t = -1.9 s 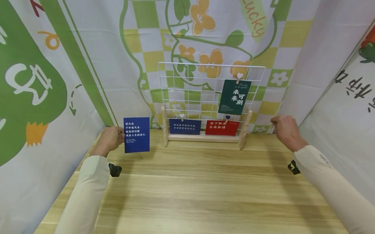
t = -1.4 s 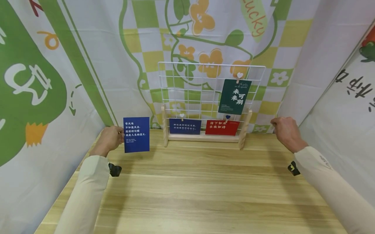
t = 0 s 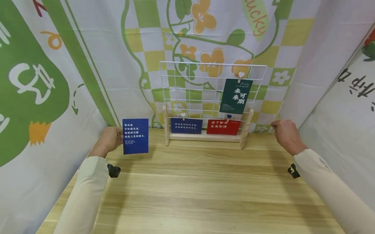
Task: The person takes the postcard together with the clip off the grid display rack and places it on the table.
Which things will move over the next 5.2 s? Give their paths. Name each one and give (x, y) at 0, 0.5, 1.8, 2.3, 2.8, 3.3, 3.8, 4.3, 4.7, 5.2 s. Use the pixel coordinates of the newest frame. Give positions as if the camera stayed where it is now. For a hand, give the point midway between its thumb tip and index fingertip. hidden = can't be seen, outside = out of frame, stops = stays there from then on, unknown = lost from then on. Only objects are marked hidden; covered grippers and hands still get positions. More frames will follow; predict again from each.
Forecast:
blue portrait postcard with white text: (135, 136) (135, 138) (135, 140) (134, 142) (133, 143) (132, 145) (132, 146) (131, 147) stops
left hand: (117, 138) (117, 139) (117, 142) (117, 143) (116, 144) (115, 146) (115, 147) (114, 148) stops
right hand: (266, 126) (267, 126) (267, 129) (267, 130) (267, 131) (267, 133) (267, 133) (268, 134) stops

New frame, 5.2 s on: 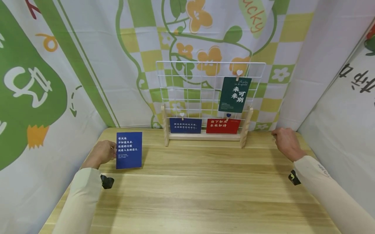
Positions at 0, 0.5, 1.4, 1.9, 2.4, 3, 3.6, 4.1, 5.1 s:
blue portrait postcard with white text: (129, 150) (128, 152) (128, 154) (128, 155) (127, 156) (126, 158) (127, 160) (127, 160) (125, 163)
left hand: (112, 152) (112, 152) (110, 155) (110, 157) (108, 159) (109, 160) (109, 160) (108, 161) (107, 164)
right hand: (267, 135) (267, 137) (267, 137) (266, 139) (266, 140) (266, 141) (265, 143) (265, 143) (262, 145)

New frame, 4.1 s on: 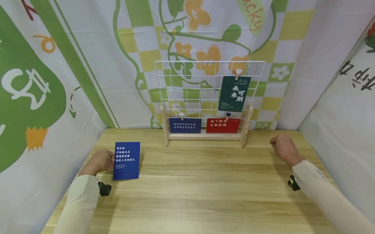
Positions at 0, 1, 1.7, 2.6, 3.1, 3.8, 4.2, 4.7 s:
blue portrait postcard with white text: (127, 161) (125, 164) (125, 166) (125, 168) (125, 170) (125, 171) stops
left hand: (108, 162) (107, 165) (107, 166) (108, 168) (108, 169) (107, 171) stops

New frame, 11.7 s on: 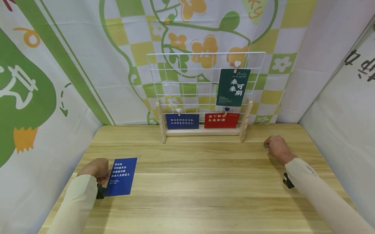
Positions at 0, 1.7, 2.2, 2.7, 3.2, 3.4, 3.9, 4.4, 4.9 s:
right hand: (259, 144) (259, 143) (259, 137) (258, 136) (258, 135) (258, 134) (256, 132) (255, 130) (254, 129)

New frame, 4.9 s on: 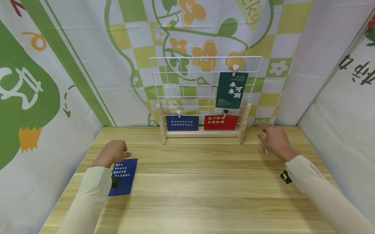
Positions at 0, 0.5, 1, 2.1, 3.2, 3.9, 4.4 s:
left hand: (126, 153) (132, 148) (138, 145) (146, 137) (157, 129) (161, 128) (163, 126)
right hand: (253, 130) (251, 129) (249, 127) (248, 123) (245, 119) (245, 117) (244, 115)

